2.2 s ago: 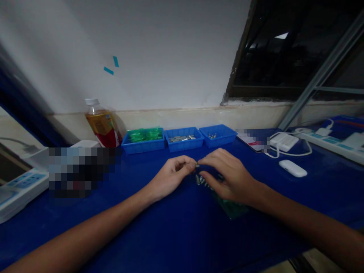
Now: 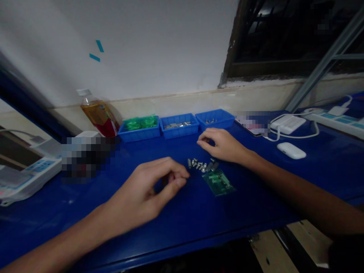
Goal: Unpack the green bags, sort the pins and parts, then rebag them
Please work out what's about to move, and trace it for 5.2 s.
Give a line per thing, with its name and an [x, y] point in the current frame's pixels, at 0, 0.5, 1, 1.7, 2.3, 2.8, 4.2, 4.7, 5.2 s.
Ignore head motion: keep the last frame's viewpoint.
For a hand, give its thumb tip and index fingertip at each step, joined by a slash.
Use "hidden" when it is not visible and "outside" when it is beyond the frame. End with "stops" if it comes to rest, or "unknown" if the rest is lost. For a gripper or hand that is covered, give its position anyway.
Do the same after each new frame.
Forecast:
silver metal pin: hidden [189, 156] [187, 158] [178, 175] [186, 151] hidden hidden hidden hidden
small silver screw: hidden hidden hidden hidden hidden [192, 167] [184, 151] stops
left hand: [182, 180]/[185, 176] [189, 162]/[191, 156] [184, 153]/[183, 148] [177, 148]/[180, 147] [181, 149]/[182, 153] [191, 169]/[194, 165] [185, 153]/[184, 149] [181, 150]/[182, 156] [185, 155]/[184, 154]
right hand: [199, 144]/[199, 145] [195, 155]/[192, 152] [193, 156]/[192, 156] [183, 177]/[177, 177] [186, 156]/[184, 152] [183, 120]/[184, 120] [186, 151]/[185, 153] [186, 156]/[182, 151] [187, 152]/[187, 153]

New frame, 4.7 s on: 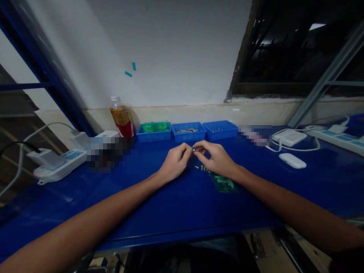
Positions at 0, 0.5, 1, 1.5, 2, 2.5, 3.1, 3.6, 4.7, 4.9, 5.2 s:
small silver screw: hidden hidden hidden [196, 169] [192, 156] [191, 154] [192, 151] stops
left hand: [192, 149]/[192, 156] [195, 154]/[194, 154] [193, 150]/[191, 158] [195, 173]/[194, 168] [189, 161]/[193, 157] [193, 154]/[189, 147] [192, 153]/[192, 152] [190, 150]/[190, 153] [190, 151]/[190, 155] [190, 149]/[191, 154] [192, 154]/[192, 152]
right hand: [195, 154]/[193, 150] [197, 152]/[196, 154] [197, 156]/[196, 155] [218, 128]/[219, 128] [204, 137]/[204, 135] [195, 155]/[193, 154] [195, 152]/[195, 153] [195, 153]/[195, 153] [195, 155]/[193, 153] [194, 153]/[194, 153] [195, 150]/[195, 154]

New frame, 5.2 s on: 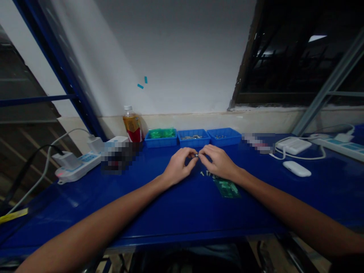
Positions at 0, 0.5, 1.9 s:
left hand: [197, 159]/[197, 157] [198, 157]/[197, 163] [186, 154]/[183, 165]
right hand: [200, 156]/[200, 159] [201, 158]/[199, 158] [188, 160]/[185, 159]

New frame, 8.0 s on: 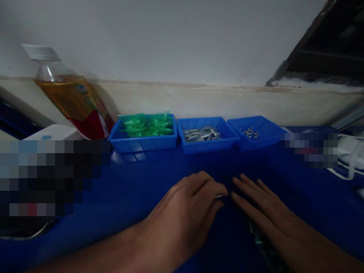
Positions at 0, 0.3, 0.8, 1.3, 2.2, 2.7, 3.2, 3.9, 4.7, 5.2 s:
small silver screw: [218, 196] [205, 177] [207, 177] [207, 175] hidden hidden hidden hidden hidden hidden
left hand: [218, 200]/[229, 196] [207, 179]/[210, 173] [208, 180]/[211, 168] [212, 177]/[209, 179] [217, 207]/[225, 213] [215, 204]/[217, 210] [217, 209]/[219, 212] [211, 192]/[216, 194] [212, 194]/[217, 197] [213, 192]/[219, 192]
right hand: [251, 268]/[234, 200] [224, 245]/[214, 189] [216, 185]/[204, 178] [215, 176]/[212, 180] [260, 120]/[261, 121] [258, 119]/[257, 121] [238, 212]/[232, 213] [222, 191]/[220, 193] [225, 188]/[221, 189] [227, 191]/[221, 196]

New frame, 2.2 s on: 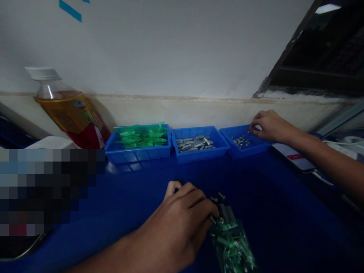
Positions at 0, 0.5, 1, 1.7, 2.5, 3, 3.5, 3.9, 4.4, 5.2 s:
small silver screw: hidden hidden hidden [208, 200] [209, 199] [208, 200] [213, 202] [252, 135] hidden hidden
left hand: [208, 217]/[216, 223] [206, 214]/[208, 221] [208, 219]/[210, 222] [202, 202]/[207, 204] [203, 204]/[208, 207] [204, 203]/[210, 202] [210, 204]/[210, 210] [219, 241]/[236, 228] [211, 220]/[220, 219] [211, 225]/[223, 189]
right hand: [249, 129]/[251, 129] [247, 129]/[246, 130] [226, 222]/[222, 223] [213, 200]/[210, 203] [215, 198]/[211, 199] [217, 200]/[212, 206] [221, 206]/[216, 206] [256, 136]/[254, 137] [253, 135]/[251, 135] [229, 227]/[209, 218]

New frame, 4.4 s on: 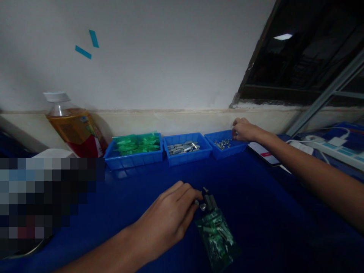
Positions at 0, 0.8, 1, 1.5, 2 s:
small silver screw: [197, 202] [196, 197] [195, 196] [194, 193] [198, 197]
left hand: [196, 205]/[203, 205] [196, 208]/[203, 179] [197, 209]/[204, 182] [191, 199]/[196, 193] [193, 198]/[196, 204]
right hand: [233, 138]/[233, 139] [211, 210]/[194, 204] [208, 210]/[198, 207] [198, 193]/[198, 199] [204, 201]/[199, 199]

